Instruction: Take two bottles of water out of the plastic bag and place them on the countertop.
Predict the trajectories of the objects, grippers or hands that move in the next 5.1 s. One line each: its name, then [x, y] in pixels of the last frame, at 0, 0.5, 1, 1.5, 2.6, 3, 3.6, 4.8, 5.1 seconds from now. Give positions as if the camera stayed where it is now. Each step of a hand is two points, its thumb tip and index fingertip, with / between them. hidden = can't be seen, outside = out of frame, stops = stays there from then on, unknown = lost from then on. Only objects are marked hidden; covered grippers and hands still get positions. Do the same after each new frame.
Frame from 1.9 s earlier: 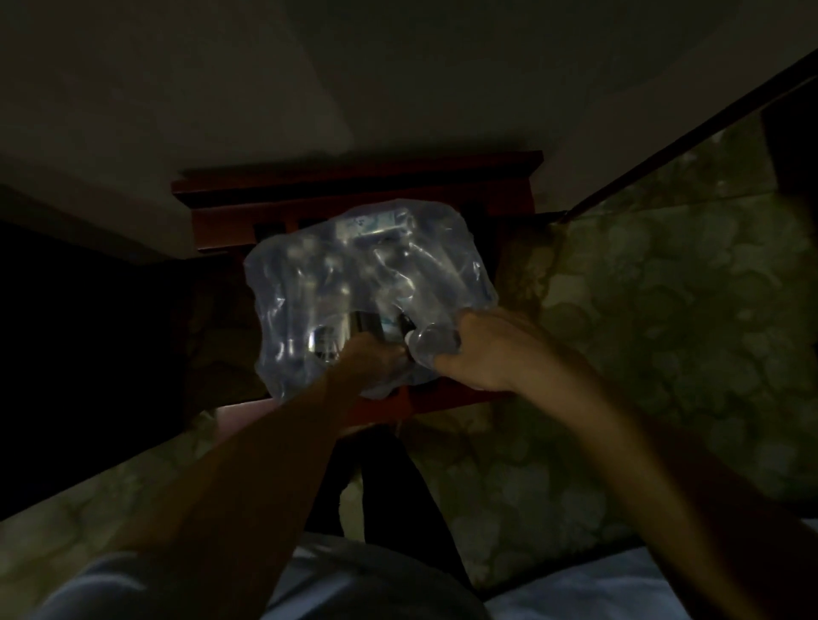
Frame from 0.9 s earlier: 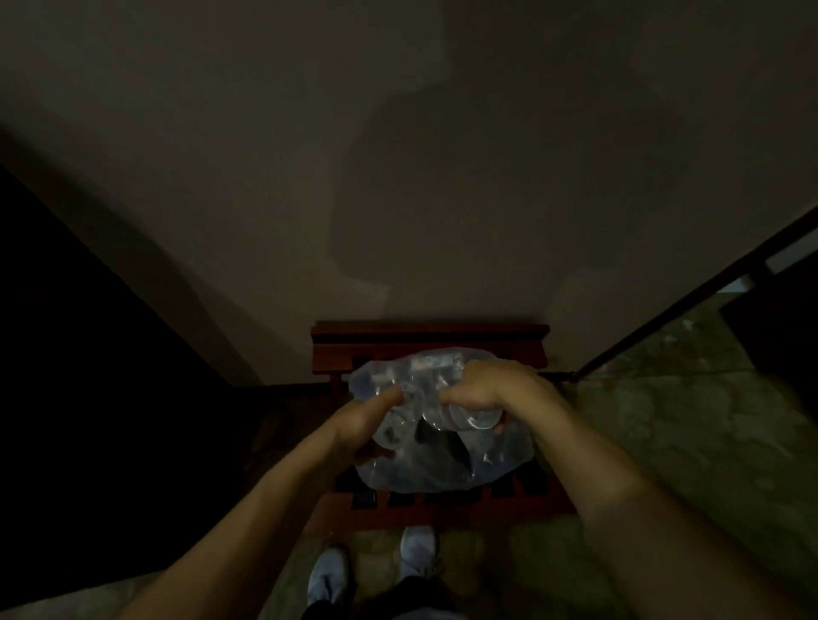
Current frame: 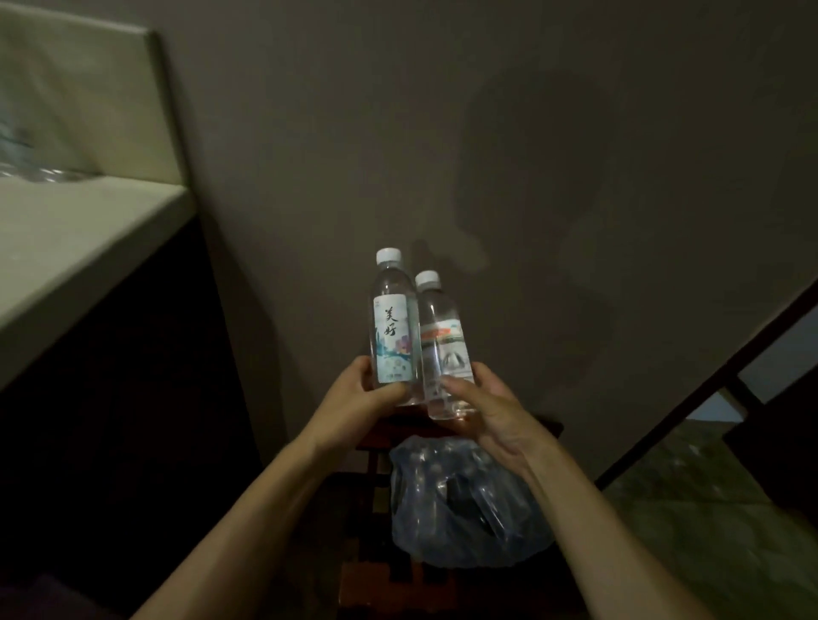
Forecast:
water bottle with white cap: [395, 327] [237, 260] outside outside outside outside outside [26, 99] [29, 98]
water bottle with white cap: [442, 346] [316, 241] outside outside outside [2, 109] [30, 103] [56, 100] [65, 99]
left hand: [417, 389]/[400, 363] [301, 338]/[282, 297] outside outside [29, 181]/[31, 165] [39, 176]/[25, 159] [49, 166]/[37, 145] [76, 162]/[71, 166] [78, 159]/[72, 162]
right hand: [437, 380]/[437, 365] [338, 293]/[334, 275] outside/[66, 226] outside/[52, 198] [41, 187]/[96, 178] [47, 179]/[106, 169] [69, 171]/[119, 160] [87, 166]/[133, 154] [94, 166]/[138, 153]

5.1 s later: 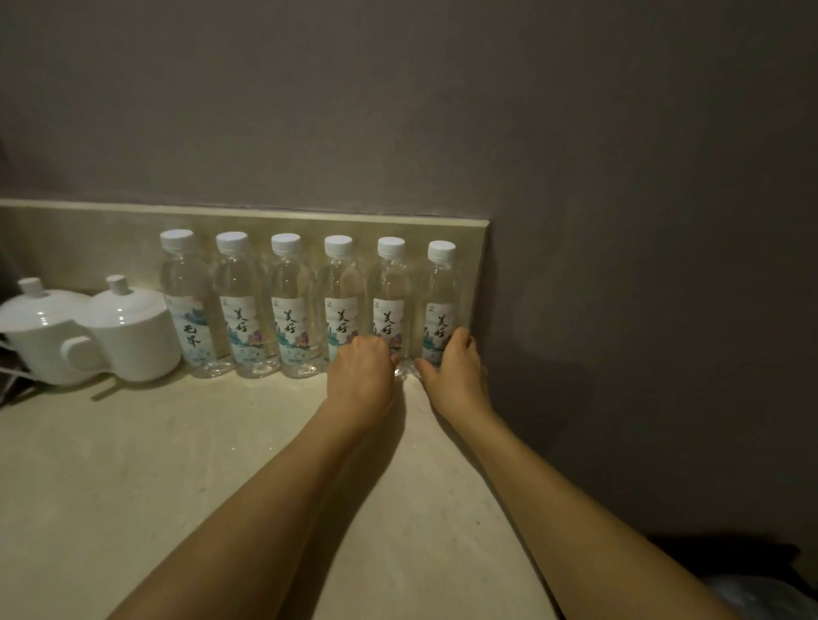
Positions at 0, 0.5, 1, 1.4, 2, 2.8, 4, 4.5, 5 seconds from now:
water bottle with white cap: [389, 308] [389, 307] [390, 309] [390, 308] [404, 317] stops
water bottle with white cap: [437, 308] [437, 307] [436, 308] [434, 312] [508, 331] stops
clear plastic bag: [760, 598] [760, 598] [760, 598] [760, 598] [760, 598] [760, 598] [760, 598] outside outside
left hand: [394, 352]/[376, 352] [398, 352]/[379, 355] [399, 353]/[379, 354] [409, 356]/[391, 362] [720, 373]/[693, 407] outside outside unknown
right hand: [416, 358]/[449, 336] [415, 357]/[447, 337] [416, 355]/[446, 339] [431, 364]/[456, 345] [760, 379]/[751, 378] outside outside unknown

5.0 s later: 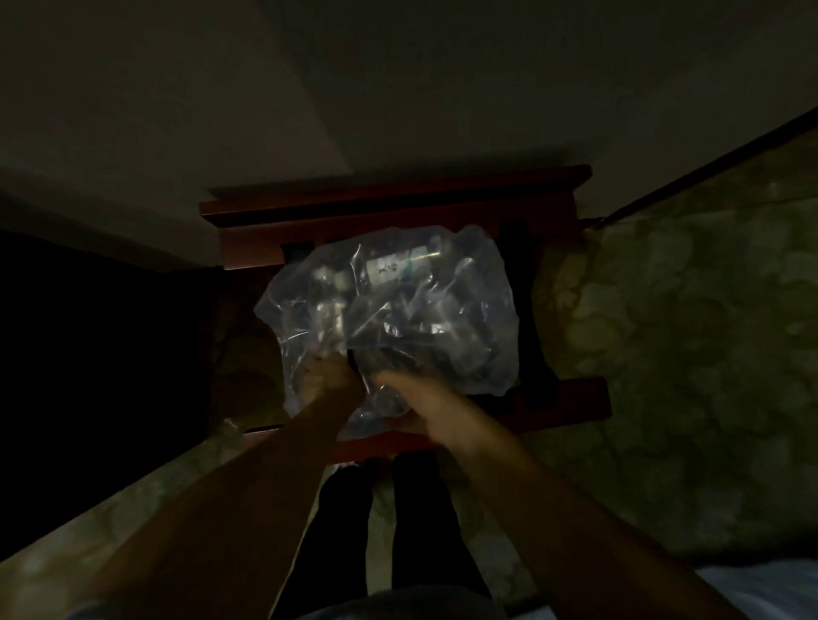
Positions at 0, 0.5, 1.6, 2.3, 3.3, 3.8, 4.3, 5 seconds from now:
water bottle with blue-patterned label: hidden [356, 367] [366, 439] hidden hidden hidden hidden hidden
water bottle with blue-patterned label: [386, 386] [407, 378] [492, 415] hidden hidden hidden hidden hidden
left hand: [349, 364]/[336, 360] [377, 362]/[364, 358] [364, 397]/[411, 412] unknown
right hand: [369, 378]/[375, 378] [398, 368]/[401, 372] [482, 367]/[462, 402] unknown

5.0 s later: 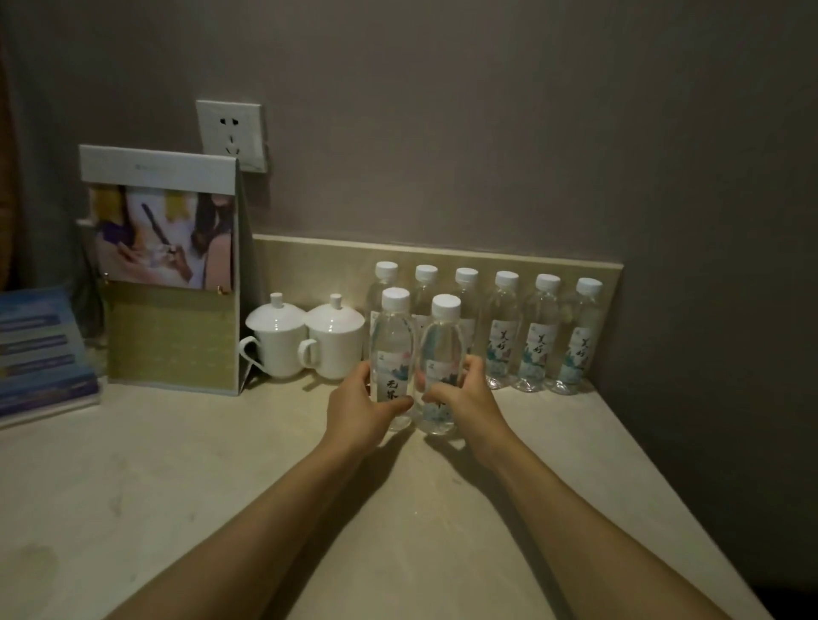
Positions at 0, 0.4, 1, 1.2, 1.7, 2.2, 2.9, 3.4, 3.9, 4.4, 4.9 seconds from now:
water bottle with blue-patterned label: [392, 359] [395, 353] [396, 339] [397, 338] [399, 335] [400, 334] [398, 335] [397, 334] [399, 335] [462, 359] hidden
water bottle with blue-patterned label: [440, 364] [439, 360] [438, 344] [439, 341] [442, 338] [443, 336] [441, 338] [441, 338] [443, 341] [503, 362] hidden
left hand: [409, 397]/[390, 361] [415, 396]/[393, 362] [412, 379]/[384, 364] [410, 377]/[384, 360] [413, 372]/[387, 355] [413, 372]/[389, 355] [413, 373]/[388, 355] [414, 372]/[389, 353] [417, 373]/[381, 352] [643, 377]/[640, 384] outside
right hand: [418, 387]/[444, 359] [407, 396]/[450, 375] [419, 376]/[458, 361] [421, 372]/[460, 355] [419, 369]/[460, 352] [426, 372]/[460, 356] [426, 373]/[457, 359] [425, 373]/[459, 360] [427, 374]/[461, 360] [674, 387]/[680, 383] outside

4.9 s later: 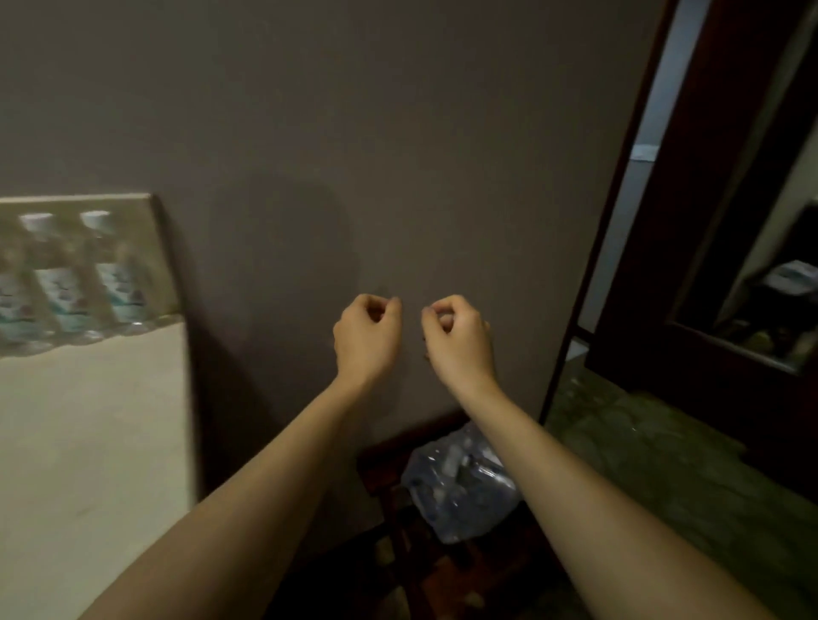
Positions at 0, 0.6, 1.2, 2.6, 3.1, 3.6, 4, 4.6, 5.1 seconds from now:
water bottle with white cap: hidden hidden hidden hidden hidden [482, 428] [478, 426] [462, 349] [440, 303]
water bottle with white cap: hidden hidden hidden hidden hidden hidden [500, 435] [486, 356] [464, 312]
clear plastic bag: [460, 483] [460, 483] [460, 483] hidden [476, 446] [484, 438] [469, 449] stops
left hand: [392, 293]/[396, 306] [481, 375]/[485, 388] [479, 445]/[483, 451] unknown
right hand: [426, 306]/[427, 316] [504, 371]/[506, 376] [499, 454]/[503, 450] unknown

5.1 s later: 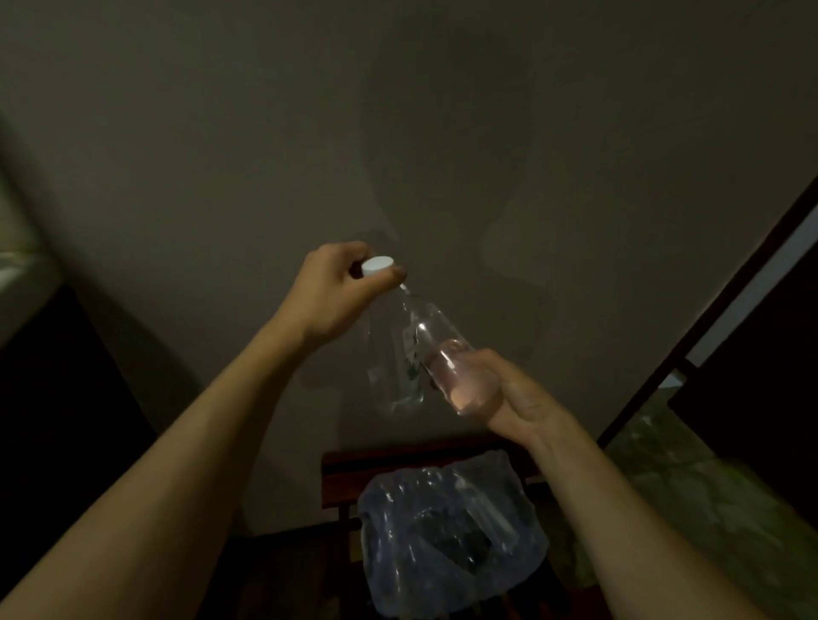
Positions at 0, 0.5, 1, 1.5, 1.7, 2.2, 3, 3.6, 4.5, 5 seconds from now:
water bottle with white cap: [391, 340] [214, 366] outside outside outside outside outside outside outside outside
water bottle with white cap: [447, 358] [309, 360] outside outside outside outside outside outside outside outside
left hand: [401, 266]/[370, 291] [205, 210]/[214, 236] outside outside outside outside outside outside outside outside
right hand: [453, 360]/[441, 353] [307, 384]/[271, 354] outside outside outside outside outside outside outside outside

